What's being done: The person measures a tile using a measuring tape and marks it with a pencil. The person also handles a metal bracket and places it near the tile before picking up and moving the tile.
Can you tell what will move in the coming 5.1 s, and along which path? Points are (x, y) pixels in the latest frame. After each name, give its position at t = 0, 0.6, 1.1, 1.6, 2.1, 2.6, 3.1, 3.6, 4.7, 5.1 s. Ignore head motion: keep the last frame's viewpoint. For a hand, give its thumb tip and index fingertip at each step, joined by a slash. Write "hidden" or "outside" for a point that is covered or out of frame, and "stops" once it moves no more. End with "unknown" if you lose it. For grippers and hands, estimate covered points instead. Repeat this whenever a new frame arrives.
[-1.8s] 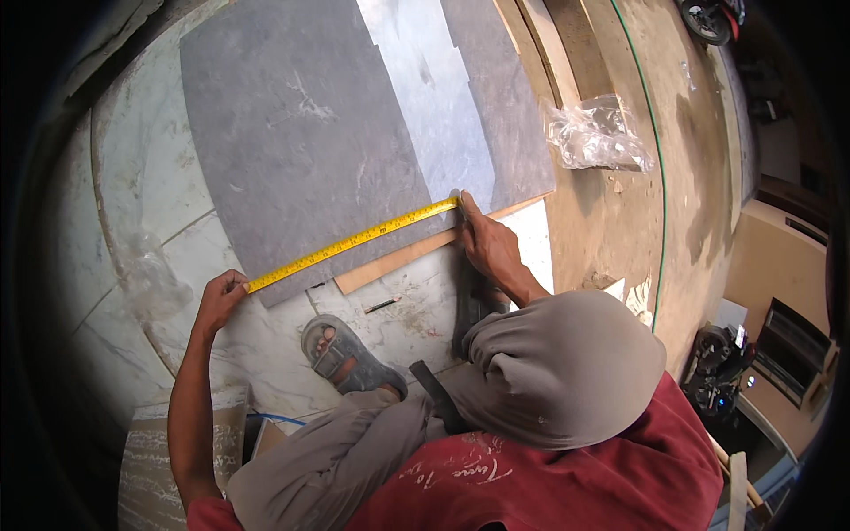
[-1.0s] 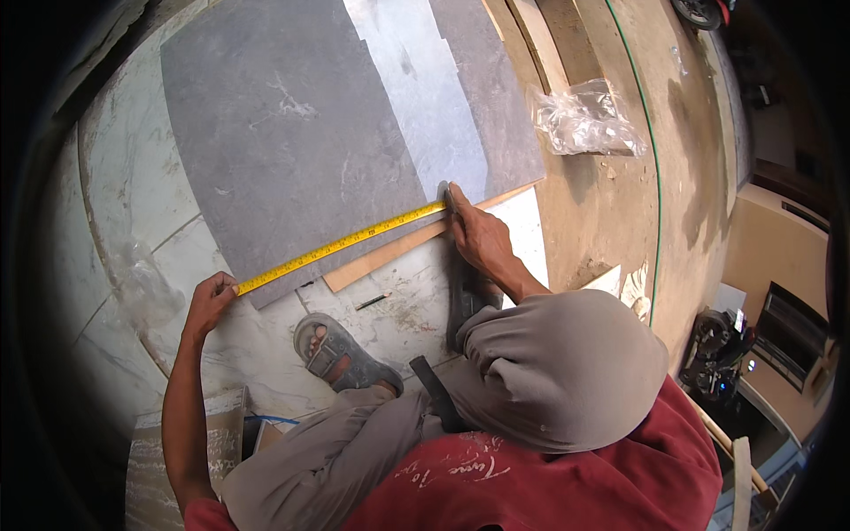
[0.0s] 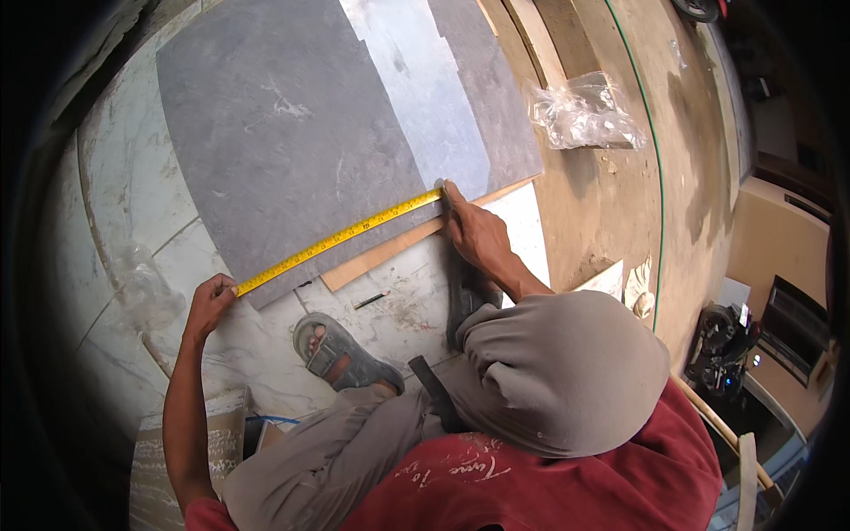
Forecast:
yellow measuring tape strip: (337, 238) (337, 240) (337, 242) (337, 242) (339, 237) (252, 134) (226, 52) (247, 19) stops
metal bracket: (445, 202) (445, 204) (443, 200) (445, 202) (494, 143) (501, 164) (484, 138) (488, 135) (493, 133) (478, 126)
left hand: (235, 291)/(236, 293) (236, 291)/(237, 293) (235, 289)/(235, 290) (234, 291)/(233, 294) (235, 286)/(234, 289) (175, 239)/(177, 243) (159, 123)/(162, 128) (165, 88)/(166, 90) (163, 76)/(166, 74) (161, 78)/(166, 73)
right hand: (455, 221)/(452, 183) (454, 222)/(455, 184) (455, 220)/(453, 184) (455, 219)/(452, 181) (489, 118)/(500, 102) (496, 138)/(486, 145) (471, 114)/(469, 127) (474, 117)/(474, 127) (476, 115)/(477, 125) (463, 107)/(471, 117)

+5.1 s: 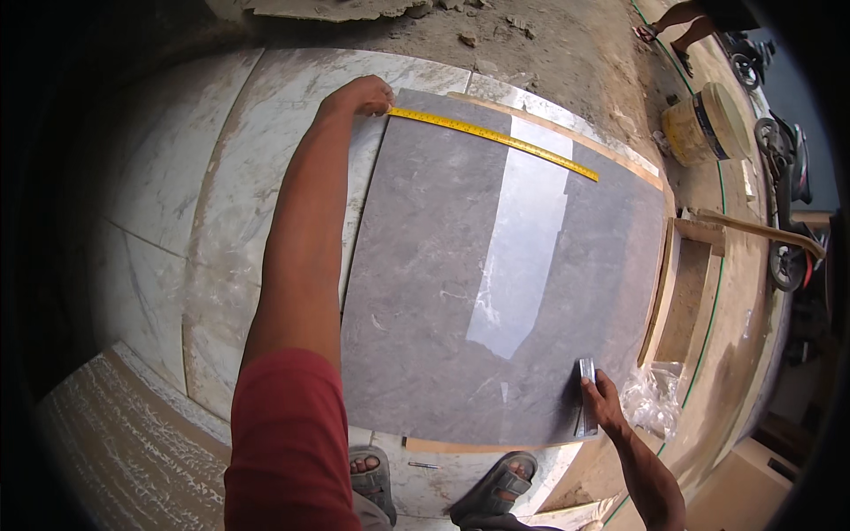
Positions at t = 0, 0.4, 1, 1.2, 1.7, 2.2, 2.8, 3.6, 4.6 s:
metal bracket: (587, 396) (615, 253) (603, 208) (603, 207) (597, 206) (601, 215) (608, 217) (599, 214) (596, 213)
right hand: (588, 376)/(586, 383) (614, 221)/(620, 212) (602, 188)/(607, 176) (603, 187)/(605, 173) (599, 183)/(600, 181) (600, 185)/(603, 178) (604, 185)/(607, 171) (598, 185)/(601, 174) (597, 189)/(600, 182)

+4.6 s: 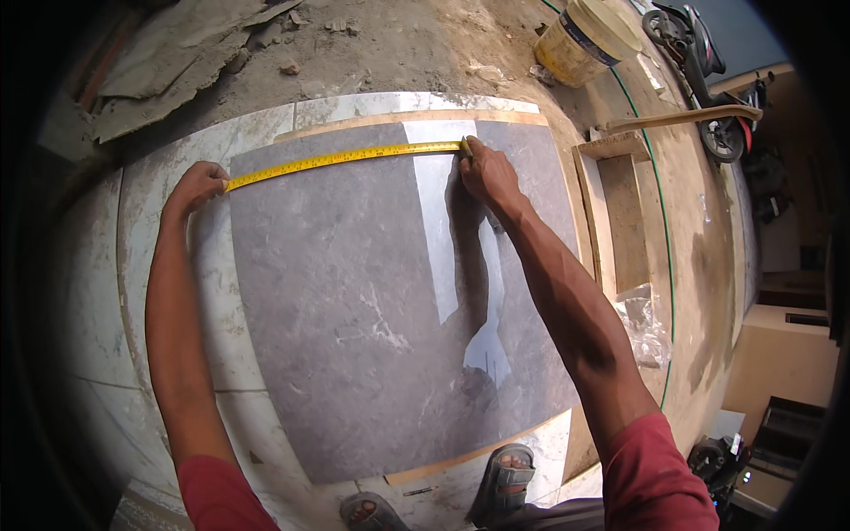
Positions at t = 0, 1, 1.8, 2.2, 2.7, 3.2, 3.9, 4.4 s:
yellow measuring tape strip: (343, 157) (351, 248) (349, 285) (349, 285) (351, 282) (355, 246) (176, 282) (176, 321)
metal bracket: (478, 183) (476, 188) (480, 185) (480, 183) (517, 149) (554, 454) (553, 458) (543, 487)
glossy gray marbled tile: (406, 295) (406, 295) (406, 295) (406, 295) (406, 295) (406, 295) (406, 295) (414, 311)
left hand: (222, 187)/(225, 185) (220, 251)/(220, 251) (247, 291)/(237, 286) (248, 290)/(238, 286) (252, 287)/(240, 280) (250, 284)/(241, 279) (179, 382)/(179, 375) (425, 422)/(439, 386)
right hand: (467, 158)/(470, 149) (467, 158)/(470, 148) (469, 153)/(471, 143) (468, 154)/(470, 146) (500, 120)/(503, 108) (539, 456)/(542, 436) (537, 459)/(543, 450) (533, 497)/(538, 487)

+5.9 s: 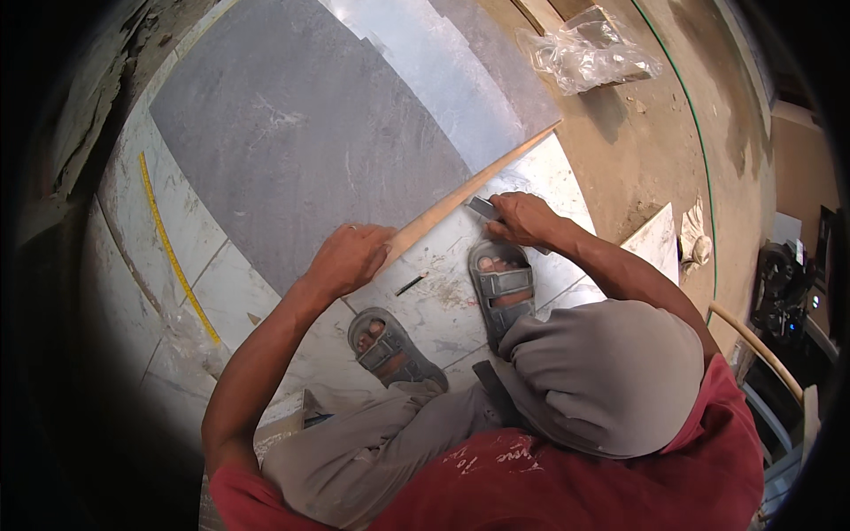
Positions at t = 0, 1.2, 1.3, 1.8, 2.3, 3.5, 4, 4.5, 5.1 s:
metal bracket: (498, 219) (514, 228) (511, 236) (535, 222) (552, 262) (532, 303) hidden hidden hidden
glossy gray marbled tile: (339, 122) (343, 110) (343, 111) (347, 118) (349, 112) (335, 116) (302, 96) stops
left hand: (383, 250)/(387, 236) (295, 278)/(297, 283) (296, 278)/(298, 283) (293, 278)/(296, 278) (287, 282)/(288, 283) (301, 291)/(289, 303) (343, 359)/(338, 365) (352, 379)/(350, 382) (352, 351)/(348, 349)
right hand: (492, 226)/(502, 212) (501, 209)/(488, 190) (500, 209)/(487, 195) (515, 204)/(520, 186) (537, 259)/(550, 237) (505, 243)/(494, 220) outside unknown

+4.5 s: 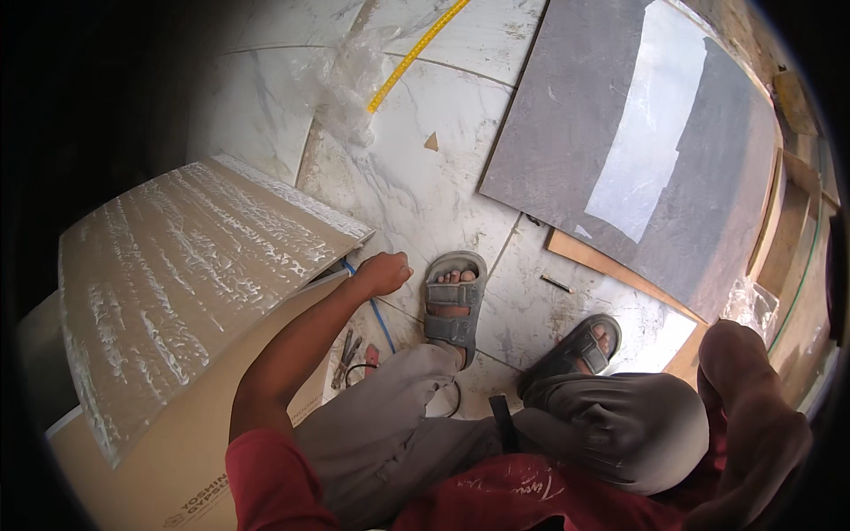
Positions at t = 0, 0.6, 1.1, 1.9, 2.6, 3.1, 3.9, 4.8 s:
dark gray tile with ribbed brown back: (186, 279) (186, 279) (186, 279) (153, 264) (158, 244) (184, 199) (224, 78) outside
left hand: (407, 273)/(396, 271) (435, 257)/(428, 251) (435, 283)/(430, 278) (112, 422)/(125, 388) (130, 399)/(141, 371) (251, 316)/(309, 299) (245, 285)/(304, 254) (230, 140)/(302, 124)

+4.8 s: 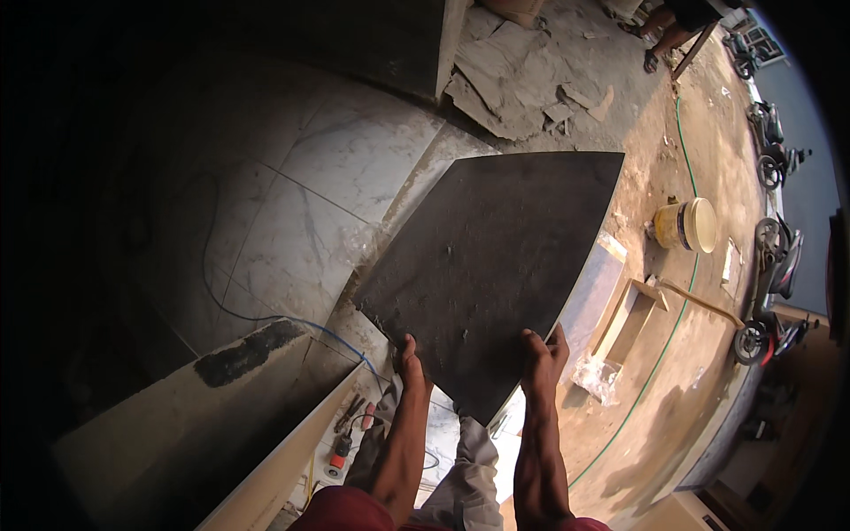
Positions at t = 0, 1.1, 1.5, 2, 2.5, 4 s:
dark gray tile with ribbed brown back: (485, 265) (490, 265) (502, 268) (507, 269) (493, 263) (482, 258)
left hand: (408, 334)/(422, 328) (411, 333)/(418, 336) (439, 338)/(440, 341) (455, 339)/(457, 337) (452, 328)/(450, 326) (416, 310)/(412, 309)
right hand: (530, 333)/(536, 313) (531, 330)/(534, 317) (549, 338)/(550, 323) (550, 338)/(553, 323) (535, 330)/(539, 318) (557, 371)/(553, 371)

